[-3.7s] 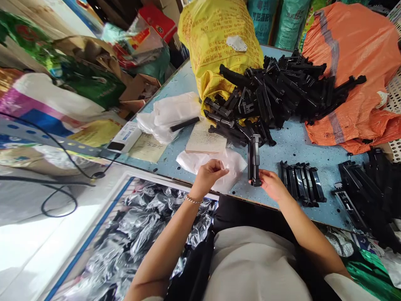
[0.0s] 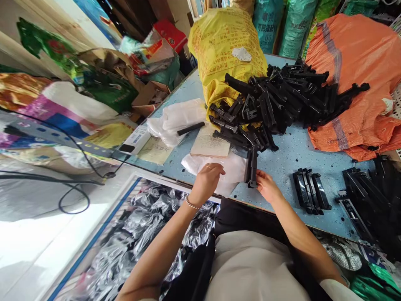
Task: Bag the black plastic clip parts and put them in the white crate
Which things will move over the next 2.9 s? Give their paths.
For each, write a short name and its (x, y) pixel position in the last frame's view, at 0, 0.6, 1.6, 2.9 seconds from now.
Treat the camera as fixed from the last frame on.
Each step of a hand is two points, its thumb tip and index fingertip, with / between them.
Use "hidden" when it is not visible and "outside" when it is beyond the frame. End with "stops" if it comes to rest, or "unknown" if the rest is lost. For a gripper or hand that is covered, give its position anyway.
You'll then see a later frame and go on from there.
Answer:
black plastic clip pair: (251, 166) (240, 176) hidden hidden
black plastic clip pair: (303, 191) (303, 191) (305, 193) (276, 171)
clear plastic bag: (229, 171) (238, 170) hidden hidden
left hand: (219, 172)/(224, 173) (231, 192)/(246, 180) (187, 203)/(183, 208) (237, 180)/(240, 181)
right hand: (251, 176)/(250, 173) (244, 184)/(241, 187) (314, 184)/(298, 174) (276, 183)/(269, 183)

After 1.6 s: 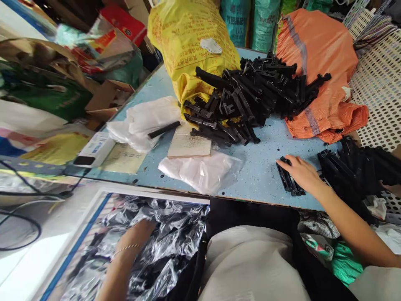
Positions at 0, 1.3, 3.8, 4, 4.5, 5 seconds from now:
black plastic clip pair: (286, 176) (254, 158) hidden hidden hidden hidden
black plastic clip pair: (298, 186) (298, 186) (293, 174) (276, 173) (238, 164) (236, 187)
left hand: (171, 209)/(167, 215) (222, 175)/(225, 176) (204, 201)/(206, 201) (218, 177)/(216, 177) (209, 169)/(212, 169) (203, 171)/(212, 159)
right hand: (294, 168)/(280, 161) (259, 171)/(254, 173) (297, 179)/(300, 177) (286, 178)/(287, 174) (237, 175)/(232, 178) (241, 191)/(238, 199)

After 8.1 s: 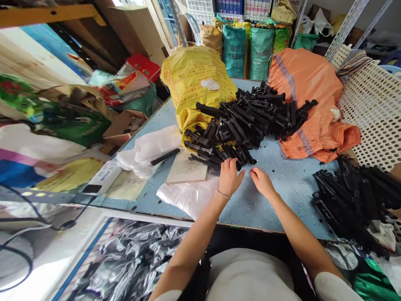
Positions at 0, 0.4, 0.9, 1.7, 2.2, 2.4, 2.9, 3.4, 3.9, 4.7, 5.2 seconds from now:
black plastic clip pair: (233, 156) (256, 179) (268, 196) (259, 189) (278, 204) stops
black plastic clip pair: hidden hidden hidden (246, 154) (246, 154) (242, 156) (253, 169) (271, 193) (267, 201) (257, 191) (276, 209)
black plastic clip pair: hidden hidden hidden hidden hidden hidden hidden (250, 168) (250, 168) (250, 168) (245, 178)
left hand: (242, 172)/(237, 162) (259, 208)/(260, 188) (271, 204)/(256, 181) (256, 186)/(252, 177) (247, 180)/(244, 173) (246, 172)/(241, 164) (255, 173)/(241, 159) (269, 199)/(258, 173) (267, 199)/(261, 179) (252, 190)/(252, 179) (242, 175)/(236, 169)
right hand: (251, 171)/(250, 174) (259, 176)/(250, 182) (274, 192)/(275, 186) (261, 217)/(269, 222) (251, 165)/(251, 166) (245, 166)/(248, 166) (251, 195)/(252, 191) (271, 176)/(270, 185) (270, 192)/(277, 188) (258, 192)/(260, 193) (250, 189)/(250, 181)

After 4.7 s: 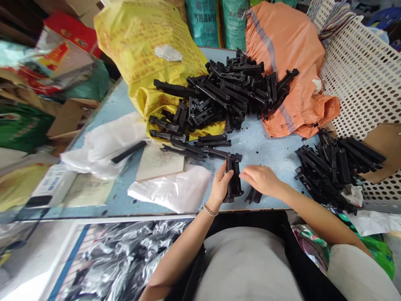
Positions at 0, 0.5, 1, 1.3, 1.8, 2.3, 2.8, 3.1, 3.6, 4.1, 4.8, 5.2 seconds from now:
black plastic clip pair: (234, 176) (252, 175) stops
black plastic clip pair: (215, 153) (214, 165) (234, 186) (230, 176) (241, 191) stops
black plastic clip pair: (213, 140) (213, 140) (213, 140) (213, 140) (213, 140) (229, 169) (222, 168) (213, 177) (227, 189) stops
black plastic clip pair: hidden hidden hidden hidden hidden hidden (227, 123) (227, 123) (229, 117) (231, 147) (236, 180) (230, 174)
left hand: (235, 174)/(234, 164) (221, 161)/(215, 155) (240, 172)/(233, 159) (230, 161)/(231, 156) (233, 178)/(231, 167) (232, 169)/(225, 155) (226, 164)/(219, 150) (218, 172)/(216, 167) (226, 182)/(223, 172) (218, 161)/(224, 159) (242, 173)/(242, 179) (234, 163)/(238, 164)
right hand: (239, 176)/(243, 176) (230, 174)/(231, 166) (243, 162)/(246, 170) (238, 198)/(244, 195) (220, 142)/(215, 133) (240, 166)/(244, 161) (232, 193)/(240, 188) (231, 173)/(236, 173) (223, 127)/(235, 125) (248, 146)/(247, 153) (242, 165)/(251, 163) (236, 197)/(241, 192)

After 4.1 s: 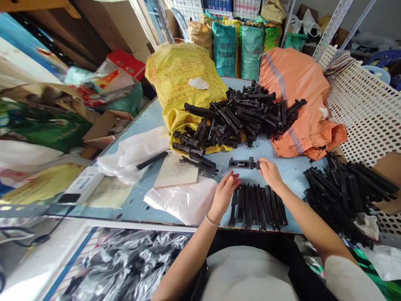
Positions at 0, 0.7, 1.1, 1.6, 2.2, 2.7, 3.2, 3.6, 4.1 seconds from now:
black plastic clip pair: (278, 207) (278, 207) (278, 207) (271, 190) (278, 183) stops
black plastic clip pair: (244, 164) (251, 196) (245, 190) (233, 198) (244, 205) (199, 204) (205, 219) (197, 217) (200, 215)
clear plastic bag: hidden hidden hidden hidden (202, 195) (191, 206) (192, 203) (197, 201) (197, 203)
left hand: (231, 176)/(236, 174) (255, 190)/(253, 196) (247, 179)/(249, 181) (233, 191)/(229, 189) (221, 209)/(219, 201) (198, 203)/(195, 207) (186, 204)/(194, 193) (183, 221)/(187, 196) (202, 232)/(208, 213)
right hand: (259, 163)/(257, 170) (254, 182)/(262, 181) (246, 213)/(250, 209) (270, 197)/(269, 185) (247, 222)/(245, 209) (211, 215)/(210, 211) (222, 225)/(214, 223) (209, 228)/(211, 210) (208, 227)/(217, 203)

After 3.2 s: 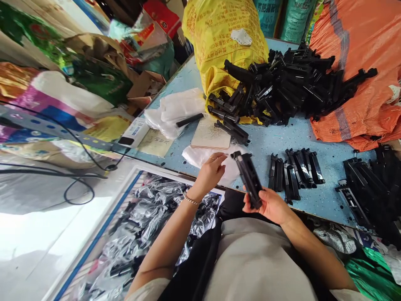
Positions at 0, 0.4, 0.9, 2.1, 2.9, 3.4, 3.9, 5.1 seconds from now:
black plastic clip pair: (276, 173) (276, 173) (276, 173) (276, 173) (276, 173) (276, 173) (266, 175) (257, 180)
black plastic clip pair: (248, 178) (235, 177) (241, 173) (189, 200) hidden hidden hidden hidden
clear plastic bag: (227, 166) (234, 163) (235, 164) (182, 197) hidden hidden hidden hidden
left hand: (220, 165)/(228, 157) (219, 179)/(226, 157) (234, 192)/(246, 176) (194, 221)/(189, 198) unknown
right hand: (257, 190)/(246, 187) (240, 191)/(241, 177) (242, 189)/(247, 171) (221, 210)/(215, 206) (224, 208)/(228, 201) (270, 182)/(270, 176) (278, 183)/(279, 178) (261, 190)/(256, 197)

